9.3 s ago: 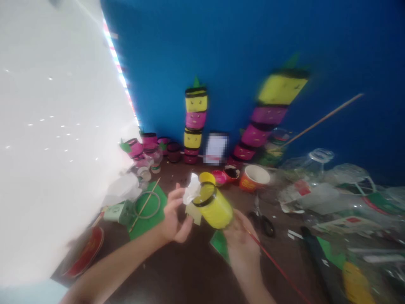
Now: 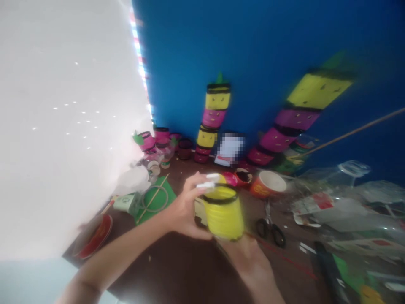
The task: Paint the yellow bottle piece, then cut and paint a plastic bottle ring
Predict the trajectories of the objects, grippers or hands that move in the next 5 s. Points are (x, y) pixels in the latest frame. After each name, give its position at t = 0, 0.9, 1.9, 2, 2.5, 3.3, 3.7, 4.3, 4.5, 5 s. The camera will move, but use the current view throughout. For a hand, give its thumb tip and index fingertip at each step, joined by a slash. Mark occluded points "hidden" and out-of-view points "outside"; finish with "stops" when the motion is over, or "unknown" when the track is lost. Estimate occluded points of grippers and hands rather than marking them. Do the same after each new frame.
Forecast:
yellow bottle piece with black rim: (223, 212) (205, 188) (205, 188) (205, 188) (207, 190) (207, 189) (208, 188) (196, 177) stops
red paintbrush: (275, 254) (255, 245) (268, 247) (267, 246) (271, 246) (281, 246) (286, 247) (305, 219) (283, 199) (310, 221)
crumpled white tissue: (208, 182) (195, 169) (195, 169) (195, 169) (197, 170) (197, 168) (197, 167) hidden hidden hidden
left hand: (215, 236)/(206, 186) (199, 202)/(205, 168) (198, 201)/(205, 166) (199, 201)/(206, 167) (200, 203)/(208, 169) (198, 203)/(207, 167) (200, 204)/(205, 166) (193, 191)/(193, 155) stops
right hand: (248, 229)/(239, 226) (248, 240)/(238, 235) (258, 240)/(255, 236) (255, 239)/(254, 235) (254, 236)/(254, 235) (262, 236)/(262, 234) (266, 236)/(266, 235) (265, 191)/(261, 189) (252, 181)/(250, 184) (278, 200)/(271, 198)

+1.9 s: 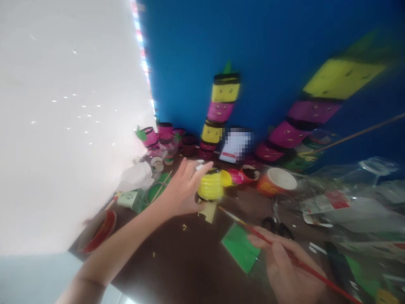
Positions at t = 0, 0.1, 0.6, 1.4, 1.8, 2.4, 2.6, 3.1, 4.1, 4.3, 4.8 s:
yellow bottle piece with black rim: (211, 186) (211, 186) (213, 188) (213, 187) (214, 186) (202, 174) (201, 173) (202, 174) (210, 181) stops
red paintbrush: (278, 248) (277, 247) (282, 247) (293, 248) (299, 250) (320, 220) (294, 198) (328, 222) (305, 228) (300, 230) (299, 232)
left hand: (203, 199)/(212, 163) (204, 199)/(213, 164) (205, 201)/(215, 165) (204, 201)/(214, 164) (205, 202)/(212, 162) (198, 189)/(198, 150) (197, 189)/(197, 150) (198, 190)/(197, 150) (202, 197)/(205, 154) stops
right hand: (267, 241)/(264, 236) (264, 239)/(263, 235) (263, 236)/(263, 235) (272, 236)/(272, 235) (277, 237)/(277, 236) (275, 189)/(270, 187) (261, 179)/(257, 181) (291, 199)/(283, 197) (281, 215)/(273, 214) (277, 218)/(270, 217) (275, 219)/(268, 218)

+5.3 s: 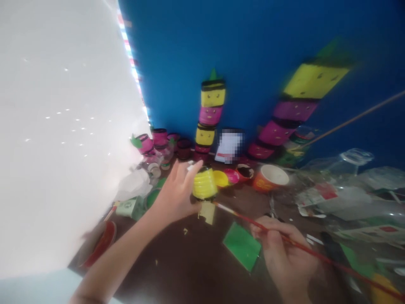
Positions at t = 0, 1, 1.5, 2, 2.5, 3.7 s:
yellow bottle piece with black rim: (204, 184) (205, 185) (205, 185) (206, 187) (205, 186) (197, 174)
red paintbrush: (288, 241) (281, 241) (251, 250) (241, 253) (245, 251) (315, 241)
left hand: (198, 198)/(201, 161) (198, 199)/(202, 162) (197, 197)/(202, 164) (200, 198)/(204, 166) (197, 197)/(203, 166) (185, 182)/(194, 157)
right hand: (267, 228)/(263, 226) (266, 234)/(261, 230) (249, 244)/(243, 244) (231, 243)/(224, 239) (237, 244)/(230, 241) (315, 234)/(302, 230)

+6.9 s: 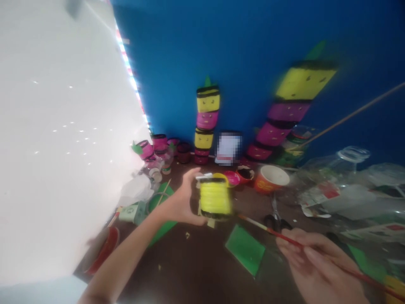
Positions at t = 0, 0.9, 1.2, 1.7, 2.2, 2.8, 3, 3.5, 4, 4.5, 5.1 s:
yellow bottle piece with black rim: (215, 198) (213, 195) (211, 194) (192, 177) (192, 169) (196, 174) stops
red paintbrush: hidden (294, 254) (307, 250) (312, 259) (311, 262) (306, 260) (307, 260) (306, 260) (301, 256) (295, 253) (295, 250)
crumpled white tissue: (204, 177) (203, 174) (200, 172) (185, 164) (185, 159) (188, 167) (188, 166) (181, 165) (168, 163) (134, 182) (138, 186)
left hand: (206, 222)/(198, 167) (206, 216)/(203, 171) (202, 210)/(201, 169) (184, 186)/(192, 165) (184, 177)/(194, 162) (184, 184)/(195, 171) (188, 179)/(190, 162) (178, 167)/(172, 157) (160, 164)/(154, 161) (119, 178)/(123, 174) (173, 204)/(173, 195)

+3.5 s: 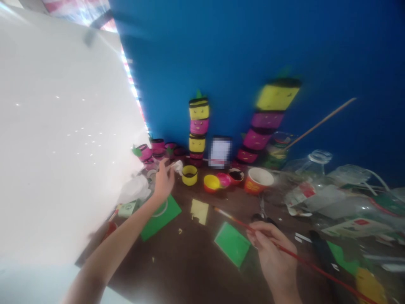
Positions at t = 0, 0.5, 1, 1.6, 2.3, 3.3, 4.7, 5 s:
red paintbrush: (278, 247) (275, 244) (269, 241) (267, 236) (253, 220) (271, 219) (296, 199) (301, 213)
crumpled white tissue: (177, 166) (165, 165) (133, 181) (137, 185) stops
left hand: (173, 168)/(169, 159) (157, 165)/(152, 163) (120, 176)/(123, 174) (168, 201)/(168, 193) (161, 213)/(160, 216) (199, 211)/(196, 220) (200, 211)/(191, 224) (209, 214)/(207, 222)
right hand: (252, 230)/(253, 230) (252, 229)/(253, 229) (250, 230)/(251, 229) (253, 222)/(251, 221) (249, 221)/(247, 212) (260, 231)/(255, 223) (287, 194)/(275, 191) (290, 207)/(280, 197)

